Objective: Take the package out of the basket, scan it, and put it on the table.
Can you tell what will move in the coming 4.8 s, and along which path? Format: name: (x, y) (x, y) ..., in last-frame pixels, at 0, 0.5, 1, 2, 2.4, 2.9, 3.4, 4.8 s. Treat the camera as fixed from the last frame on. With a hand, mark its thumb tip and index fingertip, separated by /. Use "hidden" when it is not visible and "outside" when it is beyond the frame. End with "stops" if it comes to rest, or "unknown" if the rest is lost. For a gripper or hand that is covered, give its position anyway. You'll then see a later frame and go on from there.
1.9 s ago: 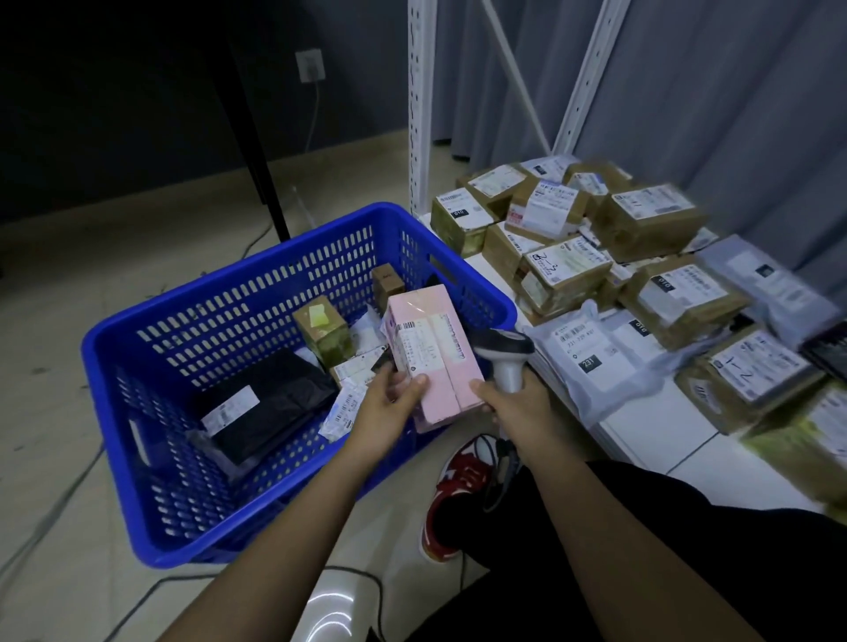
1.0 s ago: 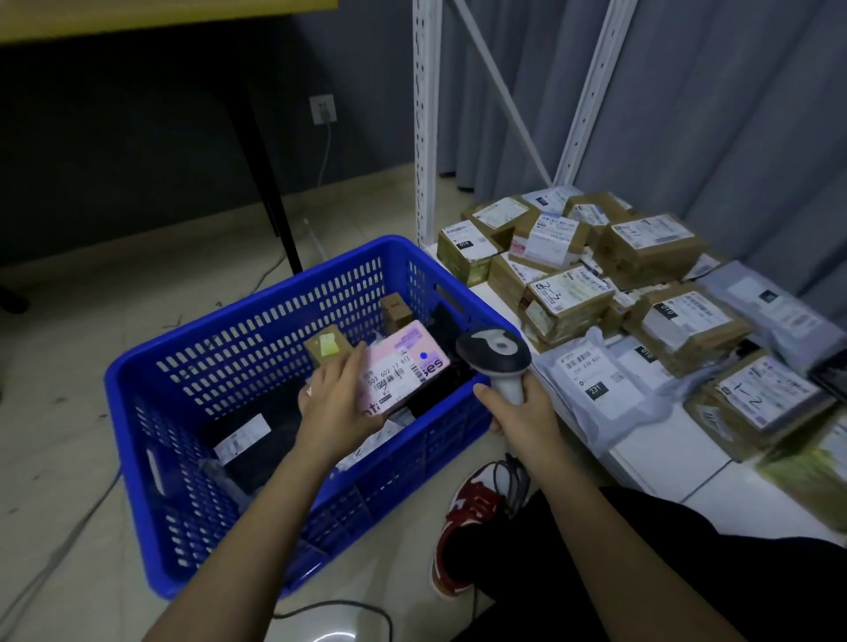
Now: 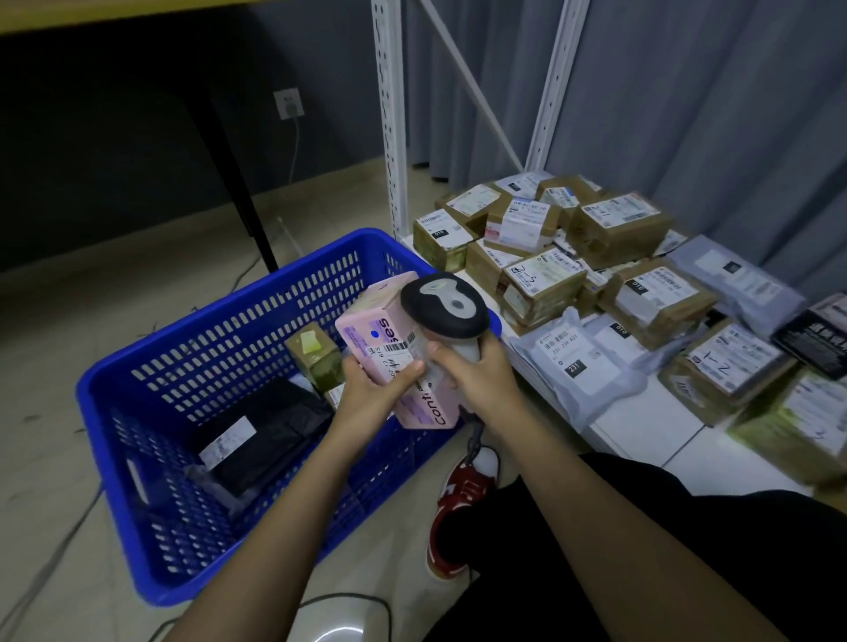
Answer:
pink box: (394, 351) (348, 328) (339, 327) (719, 278) (712, 413) (725, 442) (707, 423) (707, 423)
barcode scanner: (449, 318) (440, 339) (451, 340) outside outside outside (803, 355) (464, 308)
left hand: (415, 365)/(381, 350) (371, 334)/(321, 331) (365, 332)/(316, 331) (766, 303)/(683, 255) (727, 454)/(750, 382) (725, 445)/(769, 433) (670, 394)/(666, 380) (406, 385)/(393, 372)
right hand: (427, 342)/(446, 316) (419, 370)/(433, 349) (427, 368)/(449, 375) outside outside outside (759, 359)/(757, 366) (458, 328)/(468, 330)

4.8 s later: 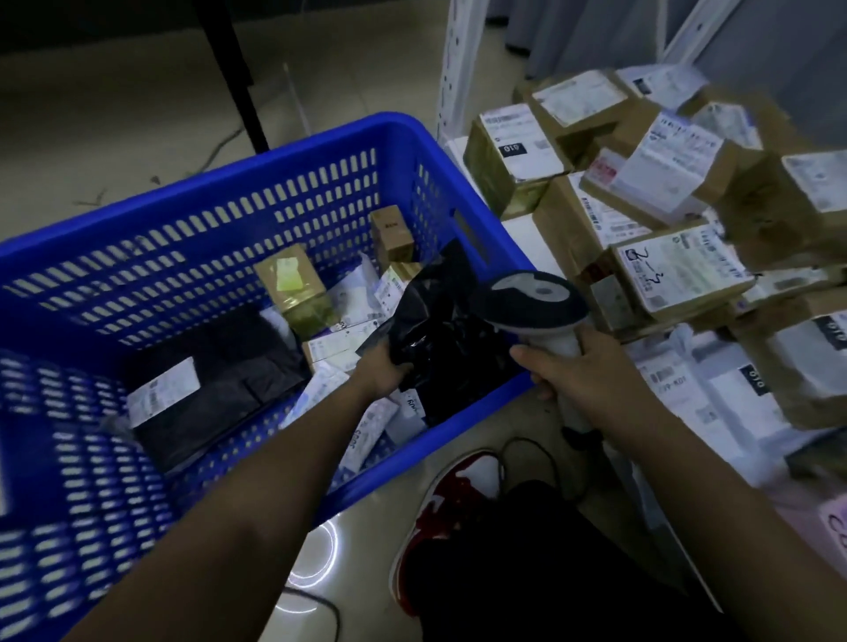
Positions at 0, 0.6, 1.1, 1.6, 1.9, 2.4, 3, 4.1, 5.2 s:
barcode scanner: (535, 315) (574, 327) (777, 358) (822, 415) outside outside outside hidden hidden
large glossy black bag: (443, 331) (452, 351) (534, 256) (490, 287) outside outside outside hidden hidden
left hand: (411, 368)/(396, 340) (421, 344)/(416, 347) (483, 215)/(491, 207) (427, 224)/(415, 227) (758, 123)/(725, 129) outside outside unknown
right hand: (514, 346)/(532, 357) (551, 354)/(559, 354) (715, 383)/(720, 406) (757, 435)/(762, 456) outside outside outside unknown

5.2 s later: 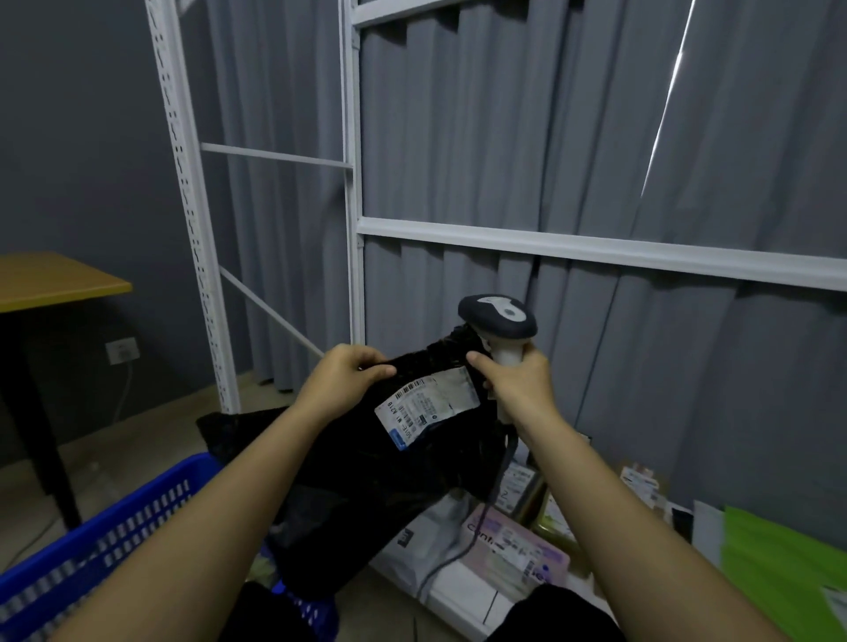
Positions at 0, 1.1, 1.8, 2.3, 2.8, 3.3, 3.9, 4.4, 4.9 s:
barcode scanner: (500, 327) (503, 428) (563, 419) (815, 546) outside outside (802, 589) (438, 453) (166, 549)
large glossy black bag: (377, 457) (378, 456) (414, 450) (613, 475) (778, 556) outside (772, 636) stops
left hand: (393, 368)/(394, 374) (401, 376)/(398, 383) (442, 371)/(439, 381) (699, 415)/(691, 423) outside outside (732, 570)/(734, 561) (399, 497)/(404, 484) outside
right hand: (469, 352)/(489, 345) (487, 456)/(498, 426) (536, 443)/(550, 425) (765, 550)/(784, 565) outside outside (770, 585)/(769, 582) (435, 470)/(440, 458) (157, 572)/(173, 547)

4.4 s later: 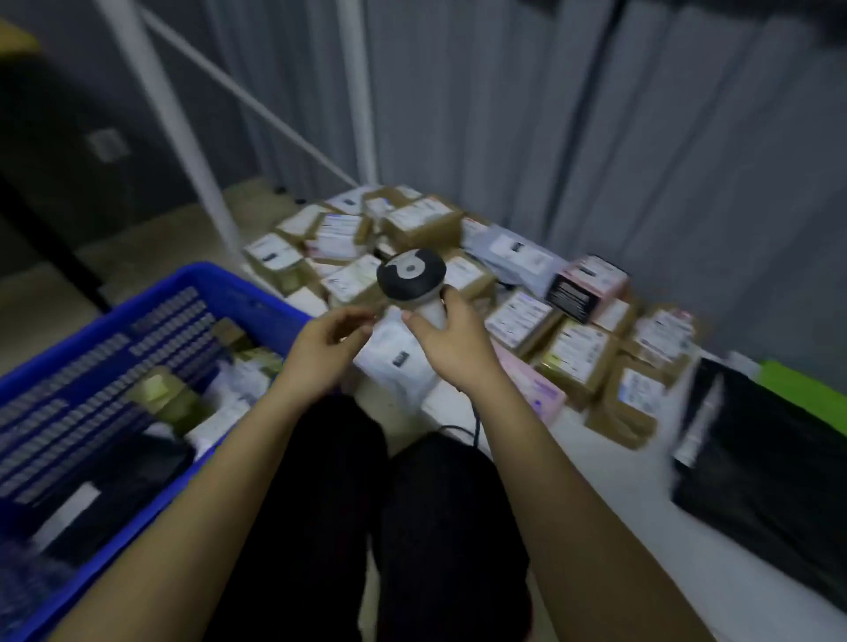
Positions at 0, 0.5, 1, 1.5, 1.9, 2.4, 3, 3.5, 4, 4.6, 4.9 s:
barcode scanner: (414, 285) (130, 358) (209, 360) (333, 312) (389, 330) (420, 333) (480, 317) (608, 301) (450, 276) (181, 326) (197, 346)
pale gray mailer: (394, 357) (394, 357) (394, 357) (394, 357) (394, 357) (389, 450) (399, 373) (527, 280) (564, 330) stops
left hand: (366, 330)/(374, 316) (112, 471)/(122, 457) (169, 435)/(177, 428) (296, 359)/(306, 351) (367, 381)/(364, 382) (375, 413)/(376, 415) (353, 316)/(350, 330) (471, 251)/(474, 264) (382, 282)/(385, 277) (151, 430)/(151, 429) (192, 459)/(186, 459)
right hand: (405, 306)/(419, 291) (120, 379)/(141, 356) (205, 375)/(215, 369) (327, 323)/(335, 328) (381, 345)/(387, 345) (412, 347)/(416, 347) (471, 327)/(474, 336) (593, 307)/(588, 320) (438, 286)/(441, 290) (174, 343)/(183, 339) (196, 358)/(197, 358)

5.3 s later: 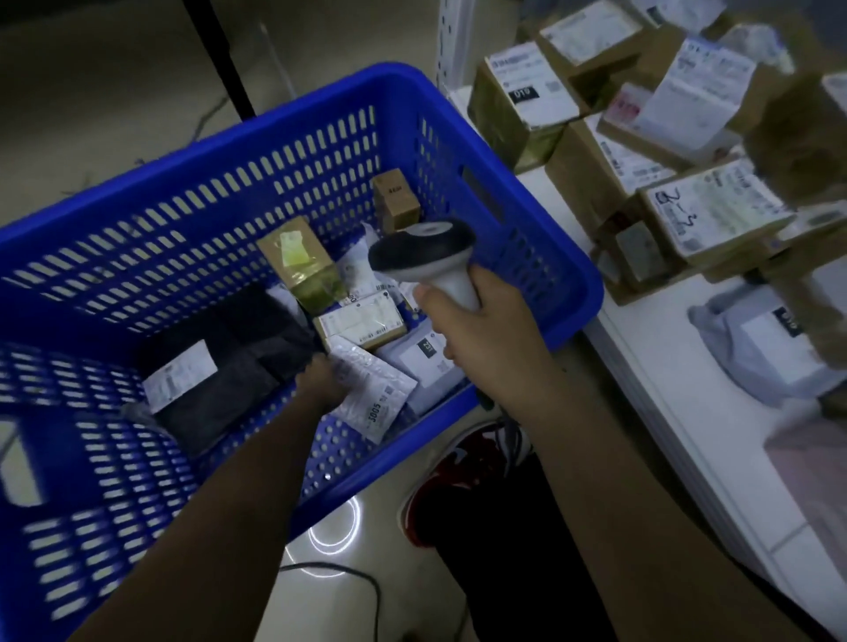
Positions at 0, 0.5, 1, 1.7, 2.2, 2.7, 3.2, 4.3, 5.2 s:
barcode scanner: (427, 261) (449, 269) (478, 255) (487, 283) (507, 282) (782, 258) hidden outside (375, 367)
small white packet: (369, 388) (386, 375) (369, 380) (324, 292) (328, 280) (517, 308) hidden hidden hidden
left hand: (353, 379)/(322, 361) (356, 369)/(347, 360) (351, 285)/(361, 241) (272, 275)/(271, 268) (274, 253)/(273, 247) (434, 249)/(430, 236) outside outside (218, 467)/(227, 453)
right hand: (421, 287)/(426, 302) (435, 300)/(445, 303) (425, 324)/(458, 297) (443, 328)/(471, 313) (450, 335)/(486, 347) (689, 294)/(713, 301) unknown

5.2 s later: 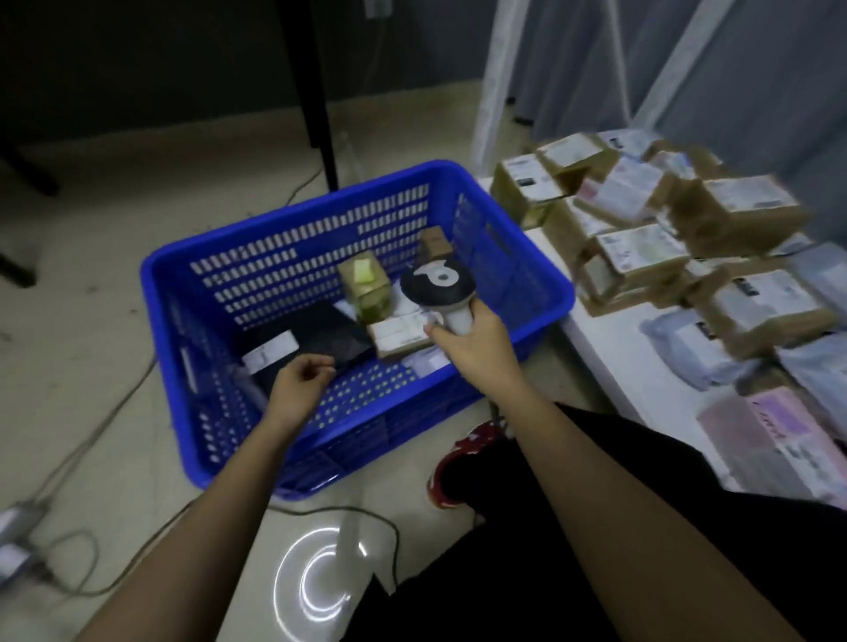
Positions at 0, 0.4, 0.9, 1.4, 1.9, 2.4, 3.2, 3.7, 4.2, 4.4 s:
barcode scanner: (441, 293) (392, 309) (379, 286) (412, 272) (523, 260) (613, 278) (522, 331) (523, 333) (710, 274) outside
flat matte black mailer: (302, 344) (302, 344) (303, 331) (304, 298) (362, 258) (482, 315) (431, 366) (432, 367) (517, 321) (711, 284)
left hand: (329, 370)/(332, 367) (300, 378)/(296, 385) (291, 378)/(270, 387) (288, 303)/(290, 311) (335, 247)/(331, 254) (446, 248)/(444, 257) (355, 307)/(363, 308) (357, 306)/(365, 303) (472, 235)/(495, 232) (665, 194)/(701, 188)
right hand: (426, 322)/(440, 303) (383, 333)/(393, 326) (373, 311)/(382, 301) (400, 296)/(410, 288) (491, 280)/(502, 283) (571, 303)/(587, 311) (493, 355)/(508, 365) (486, 361)/(503, 369) (662, 292)/(670, 310) outside

